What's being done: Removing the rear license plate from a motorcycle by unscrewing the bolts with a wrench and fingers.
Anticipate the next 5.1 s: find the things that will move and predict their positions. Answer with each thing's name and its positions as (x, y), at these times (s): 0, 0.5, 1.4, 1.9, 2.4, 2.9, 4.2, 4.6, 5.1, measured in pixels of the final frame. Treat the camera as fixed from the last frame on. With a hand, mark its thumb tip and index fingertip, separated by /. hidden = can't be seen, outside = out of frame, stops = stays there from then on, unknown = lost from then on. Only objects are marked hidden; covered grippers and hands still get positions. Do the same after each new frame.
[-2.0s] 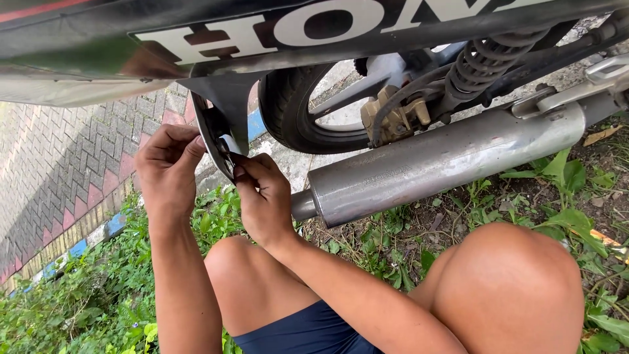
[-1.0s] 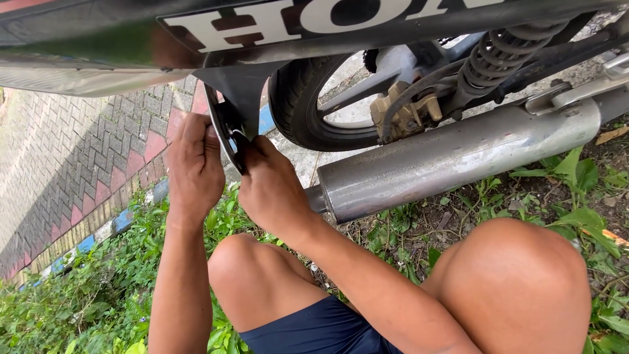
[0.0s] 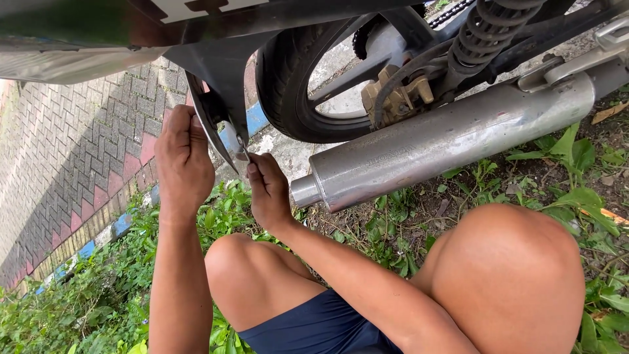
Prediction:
small silver wrench: (242, 148) (227, 139) (231, 147) (234, 167) (225, 114) (237, 158) (232, 140) (229, 147) (235, 169)
right hand: (253, 164)/(238, 157) (243, 150)/(224, 145) (244, 167)/(236, 152) (234, 178)/(220, 150) (209, 106)/(213, 97) (250, 174)/(238, 155) (253, 162)/(242, 141) (245, 168)/(235, 143) (229, 194)/(232, 159)

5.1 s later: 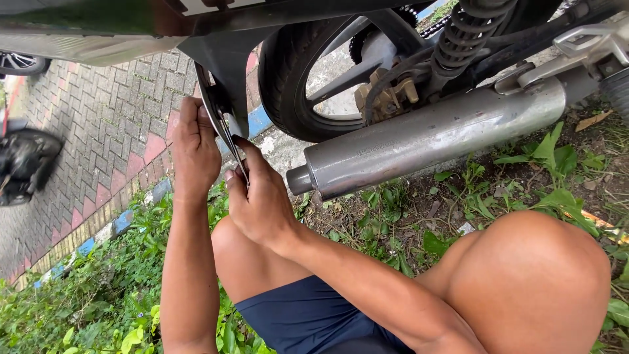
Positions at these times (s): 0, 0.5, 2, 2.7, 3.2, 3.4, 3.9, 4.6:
small silver wrench: (235, 151) (226, 145) (236, 138) (232, 134) (230, 131) (230, 130) (229, 133) (228, 127)
right hand: (229, 173)/(232, 143) (212, 145)/(216, 133) (259, 176)/(250, 145) (249, 165)/(240, 133) (238, 158)/(236, 132) (238, 157)/(237, 132) (231, 164)/(233, 138) (239, 148)/(232, 126)

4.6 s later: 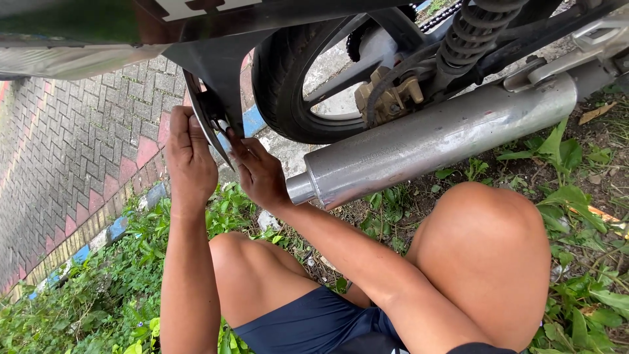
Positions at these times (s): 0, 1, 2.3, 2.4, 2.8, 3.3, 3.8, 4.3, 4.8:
small silver wrench: (224, 133) (222, 129) hidden hidden hidden (225, 142) (231, 154) (233, 170) (230, 184)
left hand: (185, 119)/(203, 121) (184, 117)/(201, 119) (187, 118)/(204, 120) (187, 118)/(204, 119) (186, 119)/(203, 120) (184, 118)/(202, 120) (194, 118)/(209, 121) (190, 114)/(203, 117) (200, 127)/(204, 130)
right hand: (236, 154)/(229, 132) (236, 152)/(227, 131) (233, 149)/(224, 128) (233, 151)/(221, 129) (234, 160)/(218, 125) (235, 156)/(224, 136) (242, 173)/(238, 152) (227, 181)/(227, 161) (243, 213)/(239, 196)

